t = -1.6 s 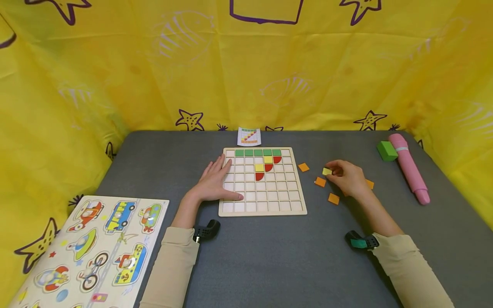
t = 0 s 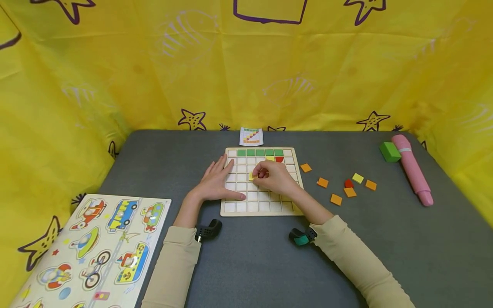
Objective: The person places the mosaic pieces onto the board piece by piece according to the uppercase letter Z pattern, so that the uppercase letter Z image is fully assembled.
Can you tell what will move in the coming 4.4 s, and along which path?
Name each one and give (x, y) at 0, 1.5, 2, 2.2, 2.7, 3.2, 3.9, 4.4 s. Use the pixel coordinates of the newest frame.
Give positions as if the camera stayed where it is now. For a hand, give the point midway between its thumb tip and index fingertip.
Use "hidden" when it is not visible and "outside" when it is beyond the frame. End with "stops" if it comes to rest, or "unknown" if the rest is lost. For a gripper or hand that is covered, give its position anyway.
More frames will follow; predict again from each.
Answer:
red quarter-circle tile: (349, 183) hidden (348, 182) (340, 179) (338, 180) (335, 180) (314, 177) (275, 182)
right hand: (251, 180) (321, 180) (340, 181) (335, 180) (334, 180) (336, 181) (313, 180) (274, 185)

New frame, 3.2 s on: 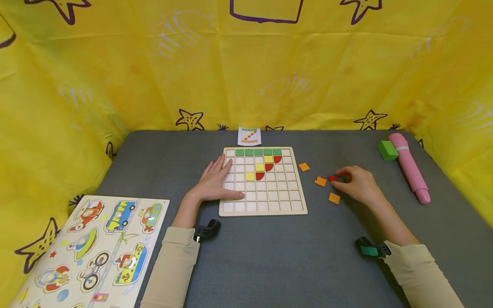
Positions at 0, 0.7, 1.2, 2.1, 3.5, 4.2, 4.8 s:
red quarter-circle tile: (333, 179) (312, 176) (273, 181) (251, 185) stops
yellow square tile: (356, 176) (356, 176) (356, 176) (356, 176) (356, 177) (349, 176) (298, 176)
right hand: (334, 180) (311, 179) (272, 184) (249, 186) (343, 177) (348, 177) (299, 179)

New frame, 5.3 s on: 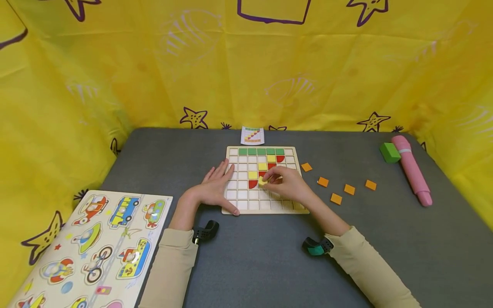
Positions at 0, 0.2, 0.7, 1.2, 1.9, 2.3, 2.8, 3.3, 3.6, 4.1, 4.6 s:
yellow square tile: (263, 181) (252, 183) (243, 184) stops
orange square tile: (307, 167) (307, 167) (307, 167) (307, 167) (306, 167) (307, 166) (308, 164) (278, 172) (255, 188) (243, 194) (242, 194)
right hand: (262, 185) (252, 187) (241, 186) (259, 179) (306, 170) (307, 169) (309, 167) (279, 177) (256, 192) (243, 196) (244, 196)

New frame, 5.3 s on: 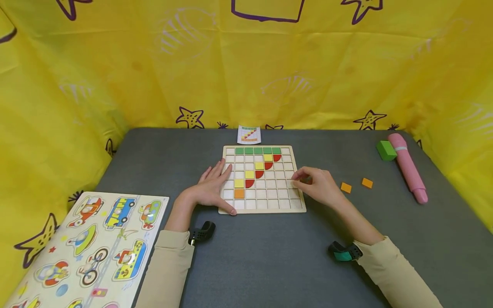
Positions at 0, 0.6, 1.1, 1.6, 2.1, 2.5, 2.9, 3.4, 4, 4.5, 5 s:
orange square tile: (318, 180) (319, 180) (302, 181) (265, 189) (251, 193) stops
orange square tile: (332, 197) (332, 197) (332, 197) (332, 197) (332, 197) (332, 197) (332, 197) (333, 197) (333, 196) (313, 192) (276, 192)
right hand: (291, 183) (319, 182) (301, 183) (264, 193) (250, 196) (251, 194) (270, 192) (308, 195) (330, 198) (310, 194) (273, 195)

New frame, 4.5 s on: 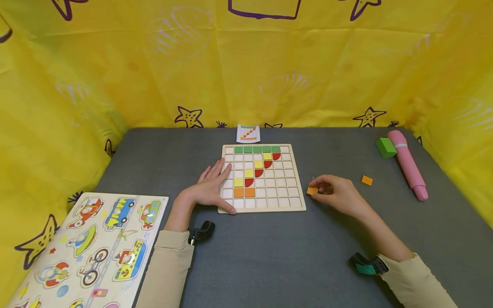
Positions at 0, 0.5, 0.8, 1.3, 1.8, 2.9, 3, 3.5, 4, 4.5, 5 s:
orange square tile: (312, 191) (276, 191) (263, 192) stops
orange square tile: (346, 185) (346, 185) (346, 185) (346, 185) (346, 185) (345, 184) (341, 184) (306, 186) (278, 190) (272, 191) (272, 191)
right hand: (310, 192) (272, 194) (260, 194) (263, 192) (303, 188) (343, 184) (340, 184) (303, 188) (276, 193) (271, 192) (306, 184)

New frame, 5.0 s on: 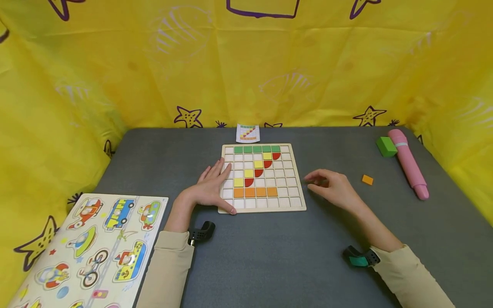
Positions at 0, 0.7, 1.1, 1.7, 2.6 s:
orange square tile: (367, 180) (366, 180) (345, 182) (310, 184) (282, 191)
right hand: (306, 184) (358, 180) (341, 183) (306, 184) (278, 192)

